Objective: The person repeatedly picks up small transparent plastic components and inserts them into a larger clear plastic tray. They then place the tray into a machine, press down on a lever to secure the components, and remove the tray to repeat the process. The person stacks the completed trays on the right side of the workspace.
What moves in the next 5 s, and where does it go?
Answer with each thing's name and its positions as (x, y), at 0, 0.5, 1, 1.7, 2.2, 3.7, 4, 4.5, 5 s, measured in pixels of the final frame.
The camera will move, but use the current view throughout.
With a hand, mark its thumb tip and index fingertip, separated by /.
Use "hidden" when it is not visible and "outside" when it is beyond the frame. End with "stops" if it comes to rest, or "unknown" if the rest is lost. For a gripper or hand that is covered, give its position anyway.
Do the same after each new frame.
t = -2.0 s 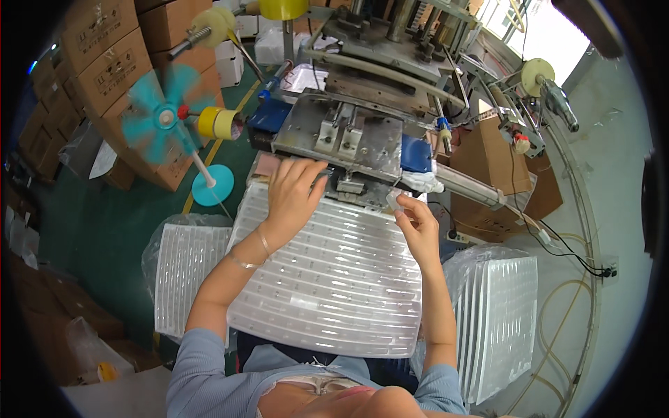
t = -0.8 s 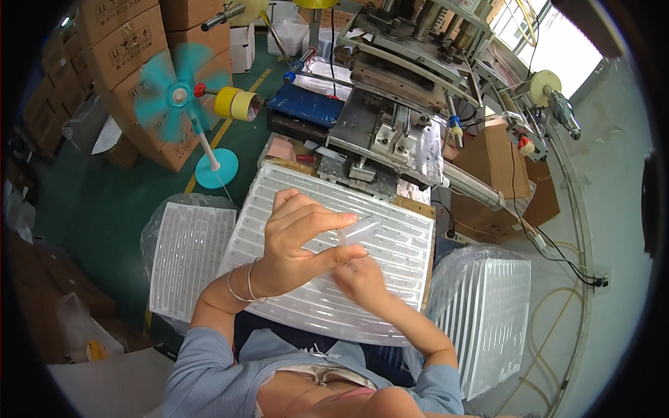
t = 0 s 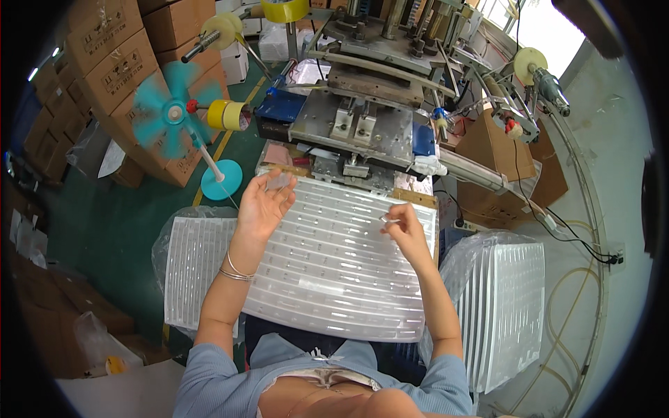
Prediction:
small clear plastic cap: hidden (370, 95) (357, 169) (336, 280) hidden hidden hidden hidden hidden
small clear plastic cap: (389, 220) (425, 161) (389, 108) hidden hidden (305, 226) (317, 245) hidden hidden
small clear plastic cap: hidden hidden hidden (349, 278) (413, 221) hidden hidden hidden (364, 93)
small clear plastic cap: hidden hidden hidden hidden hidden hidden (361, 292) (407, 213) (403, 153)
left hand: (269, 175)/(279, 170) (378, 122)/(372, 108) (317, 200)/(316, 181) (323, 294)/(335, 282) (322, 292)/(337, 282) (296, 213)/(309, 213) (305, 228)/(324, 235) (318, 201)/(326, 197) (383, 121)/(373, 102)
right hand: (384, 226)/(386, 216) (416, 168)/(421, 156) (387, 115)/(393, 103) (357, 287)/(352, 276) (408, 229)/(410, 218) (390, 262)/(391, 247) (369, 299)/(360, 292) (407, 215)/(407, 211) (430, 168)/(433, 156)

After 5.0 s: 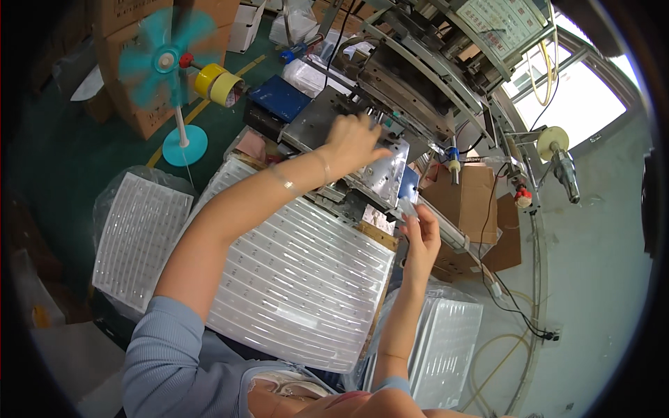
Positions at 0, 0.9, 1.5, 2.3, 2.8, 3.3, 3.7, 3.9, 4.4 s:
small clear plastic cap: (373, 118) (318, 294) hidden hidden hidden hidden hidden hidden hidden
small clear plastic cap: (408, 209) hidden hidden (423, 150) (423, 150) (408, 140) (333, 211) (306, 222) (288, 263)
small clear plastic cap: hidden hidden (363, 304) (341, 247) (377, 230) (414, 211) (396, 137) (398, 142) hidden
left hand: (380, 154)/(377, 130) (306, 303)/(312, 295) (310, 321)/(320, 316) (328, 263)/(343, 241) (320, 211)/(331, 197) (397, 173)/(398, 150) (308, 214)/(313, 198) (289, 222)/(291, 206) (263, 203)/(283, 205)
right hand: (410, 217)/(415, 205) (359, 281)/(356, 269) (354, 308)/(358, 298) (337, 266)/(338, 260) (324, 288)/(334, 276) (405, 223)/(415, 216) (387, 146)/(392, 141) (388, 157)/(405, 144) (343, 334)/(338, 325)

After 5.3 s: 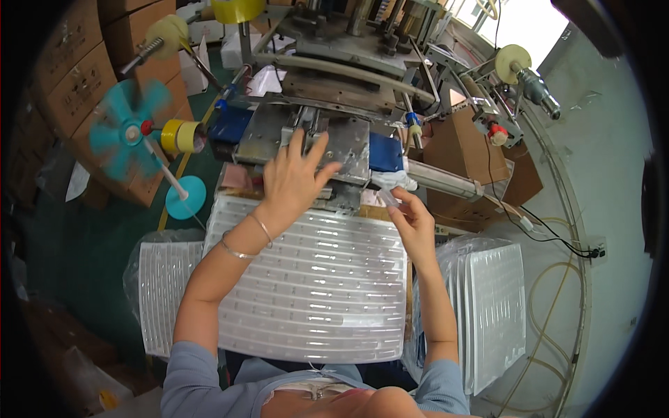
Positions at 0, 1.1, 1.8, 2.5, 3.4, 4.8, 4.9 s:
small clear plastic cap: (388, 198) hidden hidden (323, 110) (394, 319) hidden hidden
small clear plastic cap: hidden hidden (429, 275) (380, 183) hidden (330, 109) (330, 109)
small clear plastic cap: hidden hidden hidden hidden hidden (349, 231) (369, 225)
left hand: (335, 166)/(320, 141) (358, 329)/(360, 323) (373, 323)/(382, 314) (337, 132)/(333, 113) (382, 321)/(388, 316) (334, 158)/(330, 134) (345, 151)/(340, 127)
right hand: (389, 209)/(392, 195) (393, 272)/(393, 258) (424, 276)/(427, 269) (382, 192)/(385, 180) (406, 216)/(413, 199) (340, 240)/(342, 229) (360, 227)/(362, 215)

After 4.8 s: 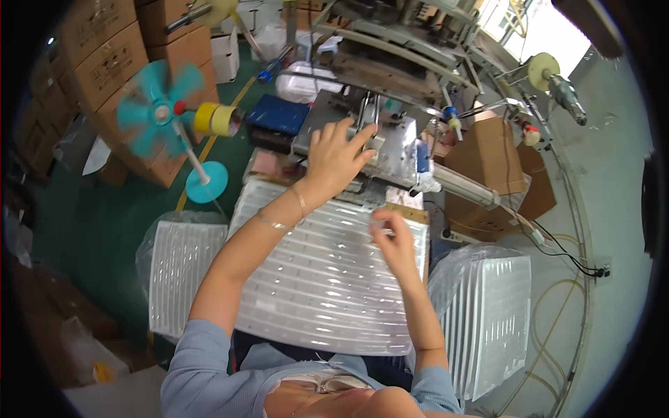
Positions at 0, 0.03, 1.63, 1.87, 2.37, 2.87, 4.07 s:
small clear plastic cap: (376, 224) (395, 219) hidden hidden (369, 110) (368, 146) hidden
small clear plastic cap: hidden hidden (363, 235) (398, 220) (416, 151) (388, 121) hidden
left hand: (369, 153)/(367, 130) (379, 148)/(377, 125) (256, 255)/(263, 246) (285, 222)/(292, 210) (383, 141)/(374, 125) (363, 159)/(364, 148) (260, 310)/(260, 303)
right hand: (367, 232)/(370, 221) (387, 221)/(389, 209) (351, 242)/(358, 234) (398, 225)/(401, 219) (408, 158)/(413, 146) (389, 124)/(395, 117) (310, 316)/(298, 304)

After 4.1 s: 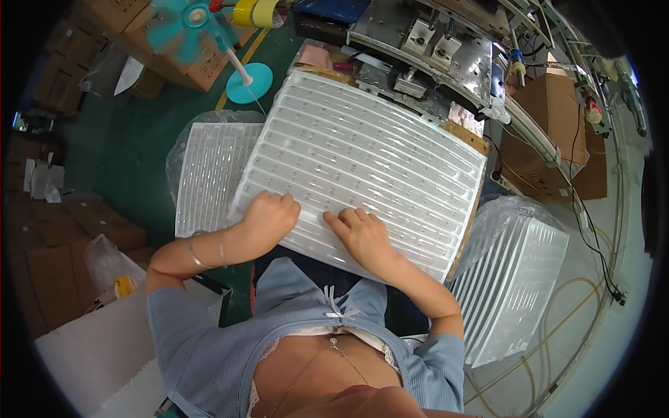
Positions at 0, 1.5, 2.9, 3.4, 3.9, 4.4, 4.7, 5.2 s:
small clear plastic cap: hidden (383, 56) (296, 140) hidden hidden hidden hidden hidden
small clear plastic cap: (329, 220) (466, 29) hidden (438, 14) (333, 72) (356, 227) hidden hidden
small clear plastic cap: hidden hidden (362, 220) (491, 113) (459, 26) hidden hidden hidden
small clear plastic cap: hidden hidden hidden hidden hidden hidden (371, 235) (468, 179)
left hand: (288, 217)/(289, 209) (389, 67)/(391, 53) (312, 140)/(320, 120) (446, 46)/(445, 26) (330, 58)/(342, 64) (342, 239)/(349, 229) (328, 229)/(334, 222) (351, 232)/(353, 220)
right hand: (343, 230)/(332, 214) (460, 36)/(467, 31) (355, 232)/(356, 223) (484, 123)/(490, 120) (458, 32)/(464, 29) (379, 234)/(377, 218) (377, 244)/(375, 229) (460, 179)/(464, 172)

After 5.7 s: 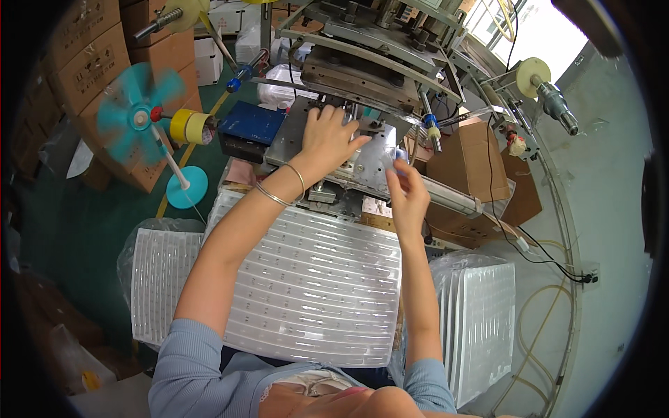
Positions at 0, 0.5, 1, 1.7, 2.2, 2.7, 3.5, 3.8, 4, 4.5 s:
small clear plastic cap: (348, 114) (276, 206) (307, 325) hidden hidden hidden hidden hidden hidden hidden
small clear plastic cap: (391, 162) (370, 131) hidden hidden (344, 119) (307, 157) (317, 330) hidden hidden hidden
small clear plastic cap: hidden hidden (330, 330) (369, 285) (385, 202) (366, 127) hidden hidden hidden (344, 117)
small clear plastic cap: hidden hidden hidden hidden hidden hidden (342, 333) (385, 301) (399, 275) (407, 199)
left hand: (359, 140)/(354, 119) (262, 185)/(280, 198) (310, 326)/(313, 316) (287, 303)/(300, 296) (341, 169)/(339, 149) (316, 167)/(316, 150) (308, 336)/(314, 327) (320, 338)/(326, 330) (325, 335)/(332, 328) (359, 168)/(355, 145)
right hand: (387, 175)/(393, 164) (361, 140)/(370, 127) (339, 334)/(336, 323) (371, 281)/(373, 272) (387, 214)/(391, 200) (361, 138)/(367, 129) (355, 338)/(342, 332) (377, 307)/(382, 295) (396, 279)/(401, 270) (409, 213)/(413, 201)

